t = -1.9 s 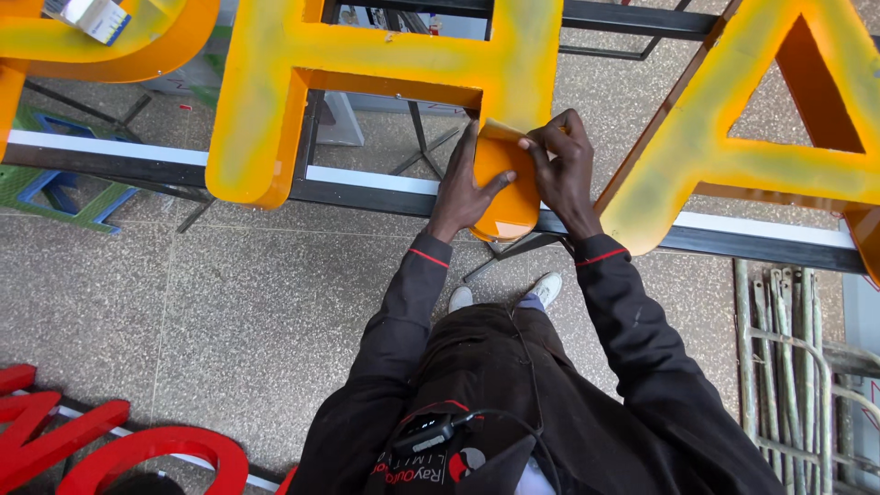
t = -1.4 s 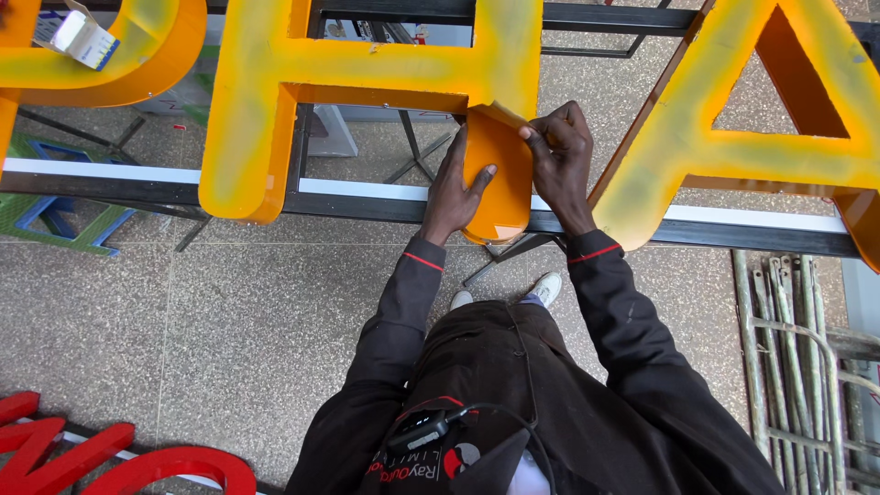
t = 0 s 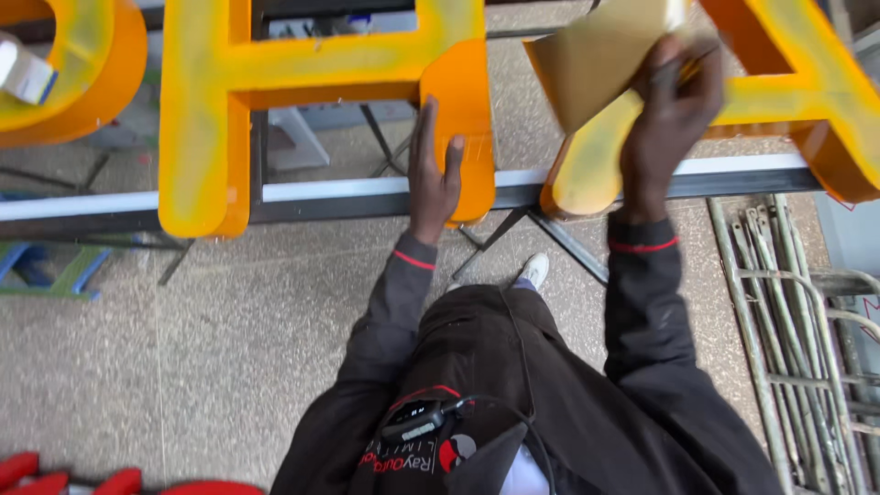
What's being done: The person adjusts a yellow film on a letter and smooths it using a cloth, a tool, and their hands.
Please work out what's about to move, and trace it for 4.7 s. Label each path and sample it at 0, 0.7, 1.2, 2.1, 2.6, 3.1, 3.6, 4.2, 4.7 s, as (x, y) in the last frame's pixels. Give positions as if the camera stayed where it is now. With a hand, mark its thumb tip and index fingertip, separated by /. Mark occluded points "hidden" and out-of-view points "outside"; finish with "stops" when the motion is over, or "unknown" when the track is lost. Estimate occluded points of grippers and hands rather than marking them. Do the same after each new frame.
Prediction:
yellow protective film: (598, 62) (472, 170) (529, 156) hidden hidden (412, 70) stops
left hand: (458, 150)/(435, 109) (454, 170)/(459, 162) (513, 146)/(525, 137) (471, 113)/(482, 102) (396, 90)/(399, 68) (409, 88)/(410, 80) (407, 92)/(408, 93) (410, 89)/(414, 89) (404, 94)/(409, 95)
right hand: (673, 45)/(666, 77) (475, 186)/(488, 140) (527, 152)/(527, 115) (508, 105)/(500, 152) (431, 120)/(429, 102) (417, 79)/(422, 85) (423, 91)/(423, 97) (425, 91)/(426, 94) (423, 102)/(426, 101)

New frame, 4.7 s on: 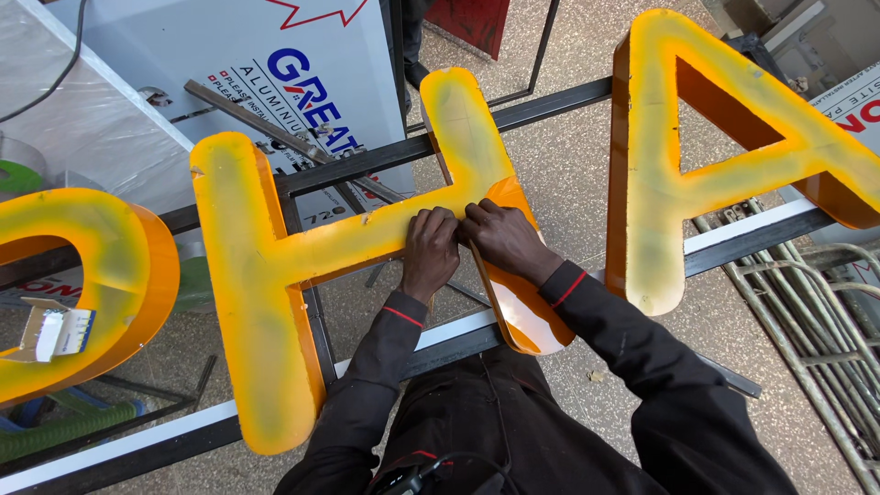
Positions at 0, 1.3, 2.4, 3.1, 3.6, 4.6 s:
yellow protective film: (461, 214) (467, 198) (422, 196) (367, 264) (399, 216) (475, 253)
left hand: (452, 238)/(458, 238) (454, 217)/(453, 223) (428, 207)/(427, 194) (359, 272)/(363, 256) (377, 273)/(332, 239) (308, 305)/(328, 285)
right hand: (470, 239)/(473, 238) (487, 194)/(484, 180) (438, 201)/(430, 211) (394, 255)/(370, 244) (372, 238)/(387, 245) (442, 280)/(447, 286)

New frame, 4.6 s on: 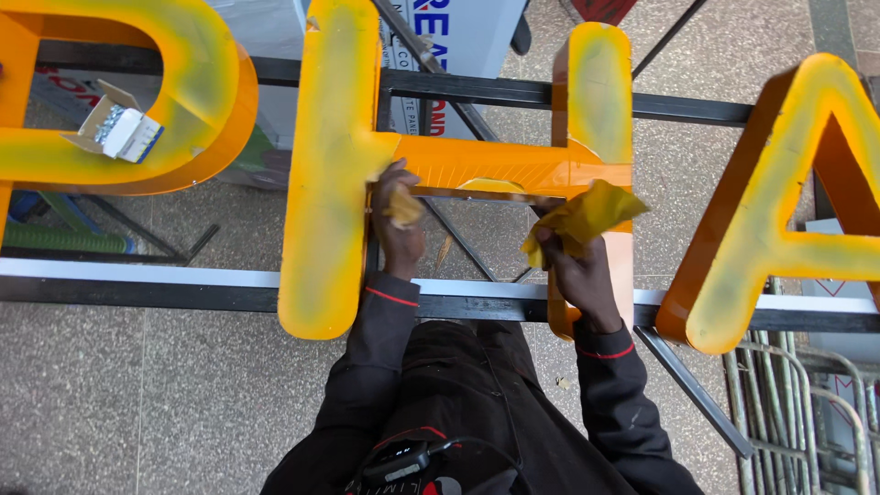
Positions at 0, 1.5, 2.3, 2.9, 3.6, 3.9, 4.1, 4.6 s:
yellow protective film: (584, 217) (564, 298) (524, 230) (433, 192) (412, 205) (439, 231) (434, 222) (387, 159)
left hand: (397, 201)/(417, 190) (539, 292)/(551, 257) (492, 187)/(492, 187) (395, 185)/(397, 151) (391, 180)/(401, 166) (389, 183)/(395, 164) (366, 160)/(371, 141) (373, 166)/(370, 150)
right hand: (537, 231)/(537, 239) (551, 276)/(555, 257) (519, 200)/(515, 193) (423, 173)/(425, 167) (409, 189)/(411, 191) (426, 211)/(426, 210) (424, 199)/(429, 195) (374, 190)/(401, 150)

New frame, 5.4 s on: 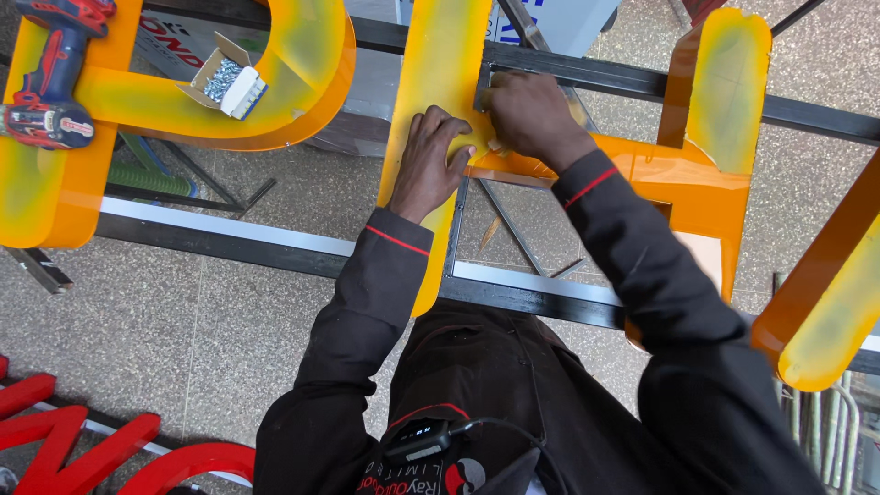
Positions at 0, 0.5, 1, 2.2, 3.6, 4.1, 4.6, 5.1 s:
yellow protective film: (487, 143) (470, 139) (501, 159) (587, 319) (735, 183) (719, 190) (722, 175) (724, 160)
small thin blade tool: hidden hidden hidden hidden (688, 125) (675, 136) stops
left hand: (471, 155)/(470, 142) (472, 151)/(470, 145) (469, 142)/(473, 136) (580, 325)/(603, 309) (694, 126)/(709, 121) (689, 140)/(694, 146) (692, 135)/(692, 147) (684, 139)/(696, 141)
right hand: (494, 140)/(489, 116) (464, 133)/(498, 127) (478, 130)/(485, 154) (608, 286)/(603, 280) (729, 177)/(731, 174) (718, 184)/(714, 172) (719, 168)/(732, 165) (739, 145)/(745, 139)

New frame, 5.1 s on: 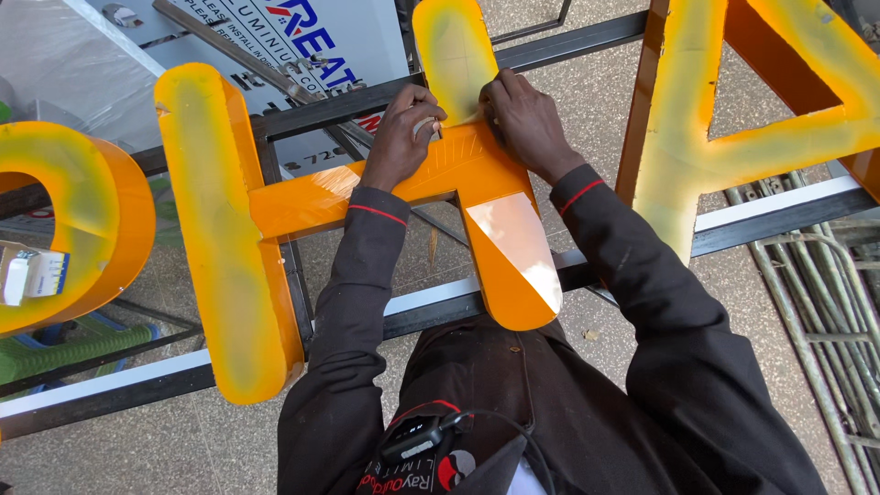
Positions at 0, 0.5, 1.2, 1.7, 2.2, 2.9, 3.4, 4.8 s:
yellow protective film: (484, 126) (475, 113) (465, 66) (474, 45) (452, 31) outside (448, 37) (426, 19)
small thin blade tool: (436, 128) hidden hidden hidden hidden hidden hidden (409, 47)
left hand: (439, 126)/(448, 123) (455, 128)/(455, 116) (460, 105)/(417, 62) (433, 52)/(444, 45) (428, 34)/(437, 23) (438, 34)/(427, 12) (454, 42)/(462, 51) (438, 36)/(424, 10)
right hand: (488, 109)/(488, 102) (497, 121)/(481, 114) (499, 73)/(493, 75) (470, 68)/(484, 23) (473, 45)/(451, 24) outside (421, 36)/(433, 31) (418, 12)/outside

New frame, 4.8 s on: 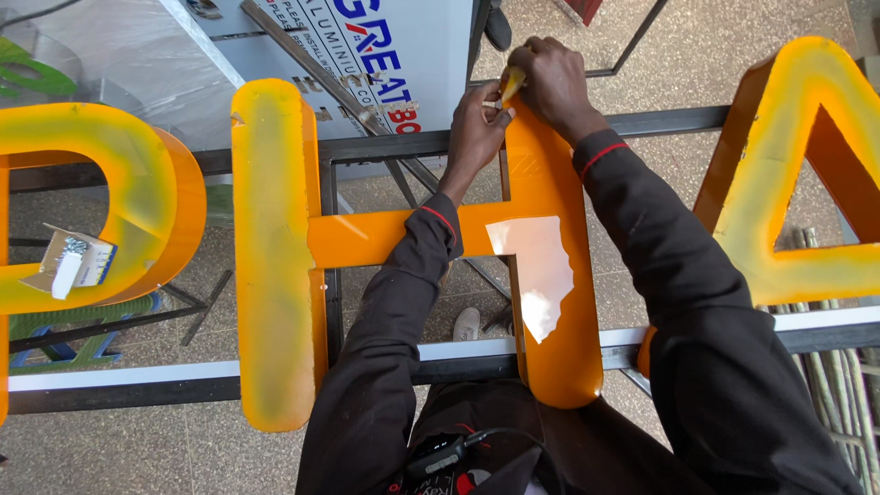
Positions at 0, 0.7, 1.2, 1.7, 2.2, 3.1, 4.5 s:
yellow protective film: (513, 81) (507, 80) (575, 57) (677, 129) (605, 221) (658, 394) hidden
left hand: (524, 103)/(514, 74) (522, 105)/(512, 75) (521, 105)/(509, 78) (539, 92)/(518, 61) (622, 187)/(659, 179) (683, 337)/(664, 292) (709, 415)/(699, 413)
right hand: (507, 73)/(505, 60) (503, 80)/(496, 66) (580, 35)/(568, 29) (698, 114)/(681, 121) (602, 205)/(600, 207) (637, 380)/(645, 353) (705, 392)/(707, 395)

